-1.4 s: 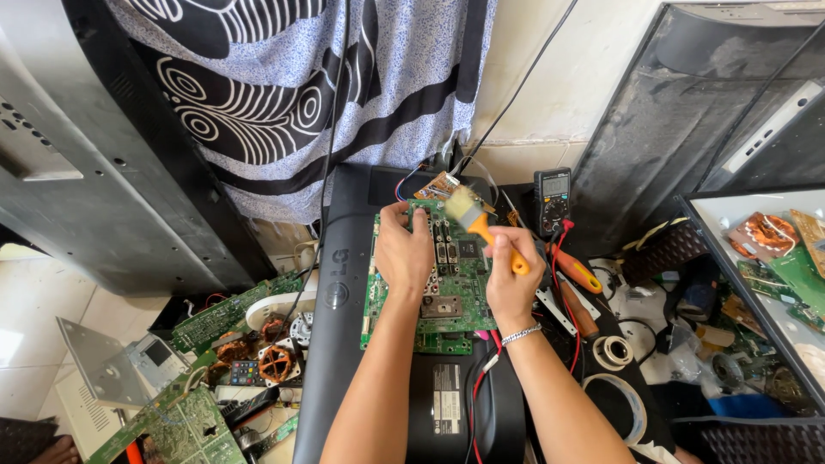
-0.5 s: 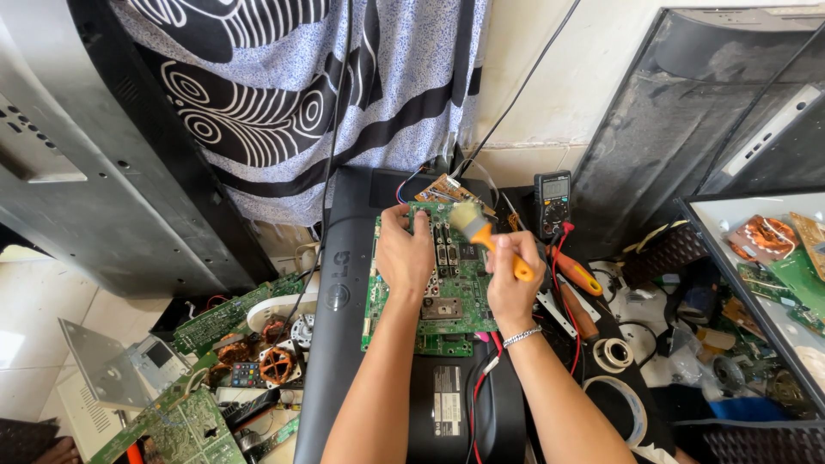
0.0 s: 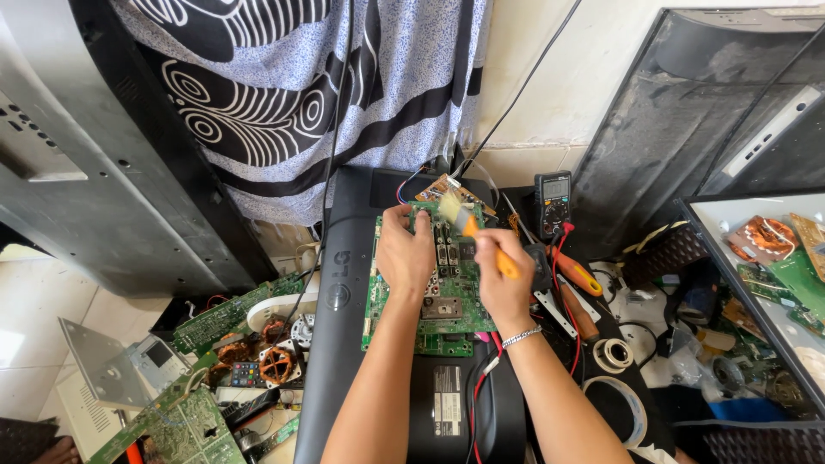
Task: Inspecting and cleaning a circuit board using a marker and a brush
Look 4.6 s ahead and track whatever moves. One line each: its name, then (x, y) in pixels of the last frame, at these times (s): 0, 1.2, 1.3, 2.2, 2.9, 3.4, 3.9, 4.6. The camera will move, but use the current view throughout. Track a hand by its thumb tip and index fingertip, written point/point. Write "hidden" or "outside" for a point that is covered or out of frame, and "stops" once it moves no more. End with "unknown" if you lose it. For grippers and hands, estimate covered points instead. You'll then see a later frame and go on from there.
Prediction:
orange-handled paintbrush: (477, 233) (493, 261) (492, 256) (496, 248) (513, 261) (497, 246) (480, 241) (473, 233)
right hand: (482, 238)/(475, 236) (511, 247)/(488, 263) (509, 243)/(488, 256) (489, 229)/(490, 231) (519, 231)/(498, 249) (501, 229)/(483, 234) (486, 240)/(473, 230) (472, 239)/(470, 232)

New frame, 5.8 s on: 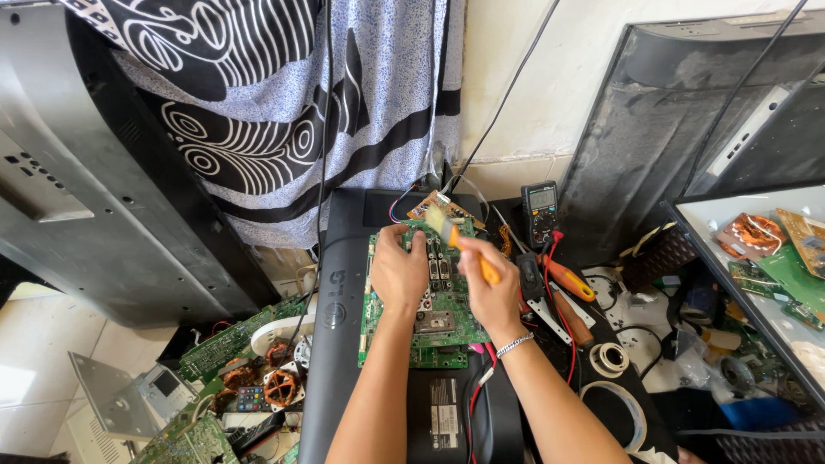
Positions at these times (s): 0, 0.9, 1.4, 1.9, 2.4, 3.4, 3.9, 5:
orange-handled paintbrush: (463, 245) (461, 239) (447, 246) (463, 235) (449, 243) (465, 247) (479, 240) (474, 250)
right hand: (467, 251)/(456, 243) (465, 250)/(457, 239) (449, 255)/(440, 239) (465, 245)/(462, 230) (448, 252)/(443, 238) (461, 252)/(463, 246) (477, 240)/(478, 239) (475, 242)/(473, 245)

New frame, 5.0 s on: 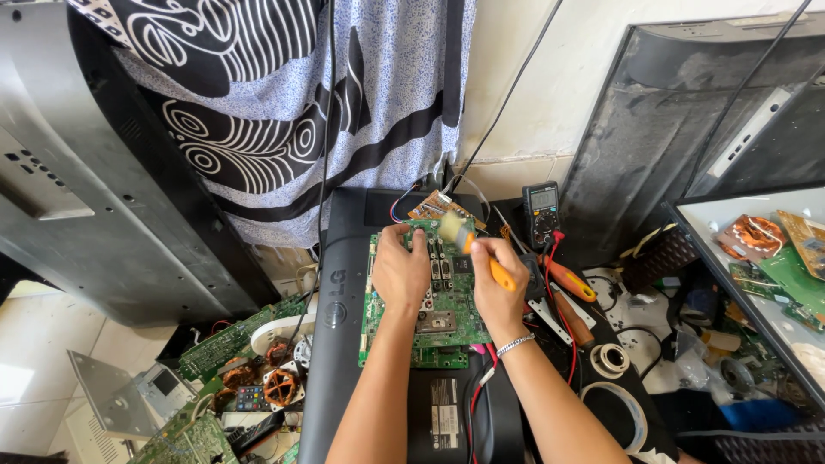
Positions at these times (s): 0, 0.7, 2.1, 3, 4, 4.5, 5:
orange-handled paintbrush: (476, 250) (467, 261) (495, 265) (503, 280) (477, 272) (479, 260) (474, 251)
right hand: (476, 243)/(474, 246) (450, 254)/(461, 245) (493, 239)/(481, 242) (499, 253)/(481, 279) (455, 259)/(458, 251) (464, 250)/(468, 238) (471, 249)/(476, 244)

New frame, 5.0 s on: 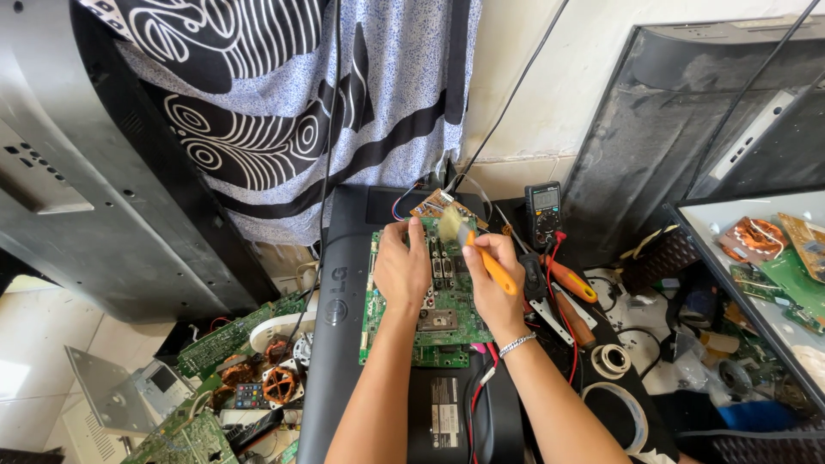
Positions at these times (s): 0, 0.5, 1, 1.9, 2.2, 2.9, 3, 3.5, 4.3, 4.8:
orange-handled paintbrush: (476, 250) (472, 244) (457, 242) (471, 235) (453, 243) (466, 237) (454, 244) (479, 235) (475, 250) (461, 239)
right hand: (473, 248)/(478, 242) (477, 244)/(479, 242) (465, 250)/(459, 236) (474, 243)/(472, 230) (459, 248)/(454, 235) (470, 244)/(465, 233) (460, 252)/(452, 242) (487, 239)/(478, 234) (491, 245)/(475, 249) (466, 242)/(461, 233)

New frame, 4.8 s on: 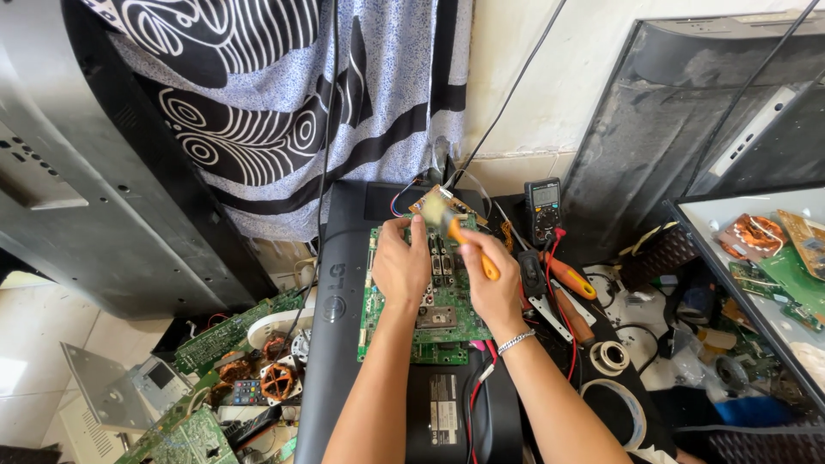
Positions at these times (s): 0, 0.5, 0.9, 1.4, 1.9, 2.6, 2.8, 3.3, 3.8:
orange-handled paintbrush: (460, 236) (461, 233) (459, 232) (473, 236) (472, 237) (482, 240) (485, 256) (485, 251) (490, 258)
right hand: (466, 239)/(460, 229) (463, 244)/(460, 230) (460, 243)/(460, 227) (485, 237)/(477, 232) (463, 243)/(472, 235) (477, 237)/(484, 225) (484, 243)/(480, 247) (472, 241)/(474, 228) (474, 244)/(470, 234)

